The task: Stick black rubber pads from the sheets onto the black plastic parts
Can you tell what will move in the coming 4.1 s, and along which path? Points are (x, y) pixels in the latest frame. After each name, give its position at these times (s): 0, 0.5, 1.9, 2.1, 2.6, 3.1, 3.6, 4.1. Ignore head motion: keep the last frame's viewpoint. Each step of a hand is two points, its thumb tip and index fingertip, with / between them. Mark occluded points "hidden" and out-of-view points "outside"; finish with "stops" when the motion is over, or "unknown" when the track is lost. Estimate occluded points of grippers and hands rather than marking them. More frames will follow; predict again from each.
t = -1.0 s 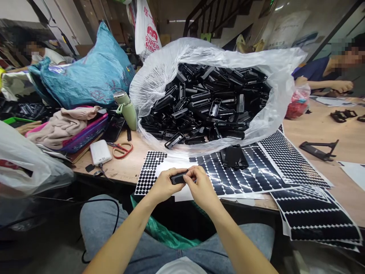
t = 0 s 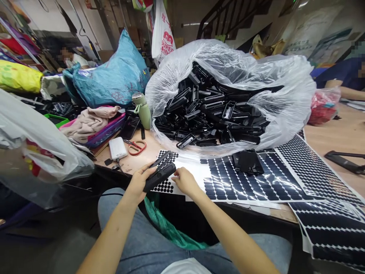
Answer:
black plastic part: (160, 176) (159, 173) (173, 175) (174, 175) (174, 176) (176, 179) (177, 181) (179, 181)
black oblong rubber pad: hidden hidden hidden (203, 161) (202, 163) (189, 173) stops
left hand: (158, 167)/(159, 161) (156, 163)/(157, 162) (174, 165)/(175, 164) (174, 164)/(174, 164) (172, 164)/(174, 163) (176, 166)/(178, 167) (178, 168)/(182, 168) (179, 167)/(181, 167)
right hand: (175, 176)/(175, 176) (175, 181)/(173, 182) (185, 168)/(186, 168) (204, 162)/(207, 161) (204, 162)/(204, 165) (192, 173)/(196, 177) (194, 175)/(196, 178) (196, 172)/(196, 176)

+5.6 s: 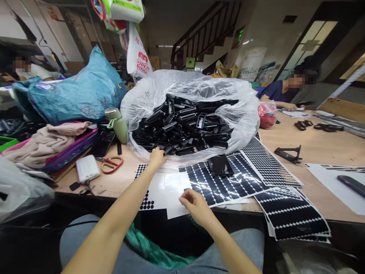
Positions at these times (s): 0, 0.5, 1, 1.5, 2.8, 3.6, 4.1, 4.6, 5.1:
black plastic part: (163, 151) (131, 170) (147, 187) (155, 189) (157, 197) (169, 192) (170, 194) (172, 195) (173, 196)
left hand: (169, 153)/(168, 151) (133, 169)/(133, 169) (149, 179)/(153, 181) (155, 182)/(159, 185) (161, 188)/(165, 190) (170, 184)/(174, 187) unknown
right hand: (181, 197)/(182, 201) (154, 173)/(153, 172) (158, 179)/(157, 183) (168, 178)/(168, 179) (165, 193)/(166, 198) (176, 191)/(176, 193) (355, 173)/(341, 175) outside (182, 196)/(182, 202)

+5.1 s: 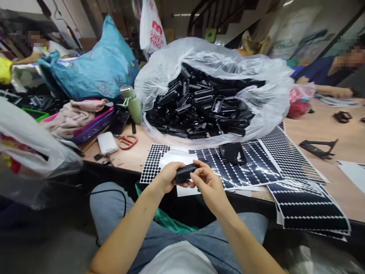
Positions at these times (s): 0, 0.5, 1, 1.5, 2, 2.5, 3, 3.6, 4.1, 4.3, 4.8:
black plastic part: (186, 173) (184, 176) (184, 180) (184, 183) hidden hidden hidden hidden hidden hidden hidden
black plastic part: hidden hidden hidden hidden hidden hidden (158, 124) (153, 148) (162, 160) (163, 163) (169, 170)
left hand: (186, 167)/(190, 170) (185, 171)/(188, 175) (186, 172)/(189, 177) (186, 173)/(188, 178) (171, 149)/(172, 147) (161, 120)/(163, 118) (162, 125)/(162, 118) (155, 150)/(156, 152) (164, 161)/(166, 154) (165, 162)/(167, 156) (164, 163)/(161, 159)
right hand: (194, 174)/(193, 180) (189, 175)/(189, 180) (190, 178)/(190, 183) (190, 180)/(190, 184) (201, 175)/(204, 174) (190, 164)/(192, 167) (168, 161)/(168, 161) (170, 151)/(171, 154) (173, 157)/(173, 161) (174, 160)/(173, 164) (191, 154)/(194, 153)

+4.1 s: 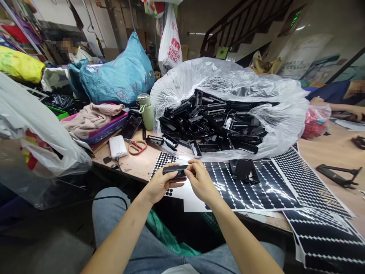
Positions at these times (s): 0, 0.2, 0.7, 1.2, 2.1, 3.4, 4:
black plastic part: (176, 171) (176, 174) (180, 181) (185, 177) (188, 183) hidden hidden
black plastic part: (155, 140) (155, 140) (155, 140) (155, 140) (155, 140) hidden (158, 162)
black oblong rubber pad: hidden hidden (201, 164) (194, 169) (191, 179) hidden hidden
left hand: (178, 172)/(179, 165) (180, 173)/(180, 167) (177, 174)/(173, 169) (186, 183)/(180, 173) (195, 189)/(188, 177) unknown
right hand: (187, 169)/(187, 173) (188, 172)/(187, 176) (202, 165)/(204, 165) (200, 168)/(198, 172) (194, 182)/(193, 187) (183, 145)/(181, 143) (179, 157)/(178, 158)

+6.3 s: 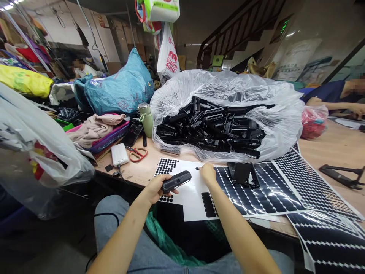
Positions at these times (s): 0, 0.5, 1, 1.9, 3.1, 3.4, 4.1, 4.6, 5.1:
black plastic part: (176, 181) (176, 188) (178, 190) (180, 192) hidden hidden hidden hidden hidden
black plastic part: hidden hidden hidden hidden (172, 136) (173, 138) (186, 173) (187, 183) (185, 181)
left hand: (172, 176)/(178, 180) (179, 181)/(183, 185) (180, 182)/(185, 187) (179, 187)/(183, 194) (168, 135)/(172, 136) (172, 140)/(175, 137) (190, 162)/(198, 171) (194, 171)/(199, 181) (186, 175)/(191, 178)
right hand: (200, 167)/(202, 168) (181, 185)/(183, 191) (184, 187)/(185, 193) (183, 190)/(189, 188) (179, 160)/(178, 160) (184, 162)/(182, 163) (201, 165)/(201, 170) (197, 177)/(196, 183) (206, 171)/(207, 172)

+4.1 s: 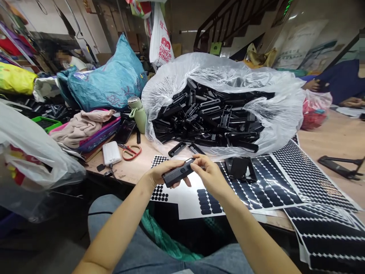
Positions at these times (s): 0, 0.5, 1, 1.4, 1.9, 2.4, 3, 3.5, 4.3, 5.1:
black plastic part: (179, 173) (180, 184) (178, 180) (179, 180) (184, 187) (183, 187) (184, 197) (183, 198) (184, 197) hidden
black plastic part: (177, 149) (177, 149) (177, 149) (177, 149) (177, 149) (177, 149) (177, 149) (177, 149) (177, 149) (155, 151)
left hand: (183, 160)/(192, 169) (187, 170)/(193, 180) (179, 174)/(185, 176) (176, 173)/(182, 179) (184, 180)/(184, 185) (181, 180)/(183, 186) (183, 187)/(185, 196) (184, 189)/(185, 198) (183, 183)/(183, 192) (154, 151)/(157, 147)
right hand: (194, 164)/(194, 169) (190, 177)/(190, 182) (202, 168)/(202, 169) (205, 170)/(204, 170) (203, 191)/(205, 191) (206, 188)/(205, 192) (200, 191)/(204, 196) (200, 193)/(202, 198) (204, 188)/(210, 188) (168, 169)/(166, 169)

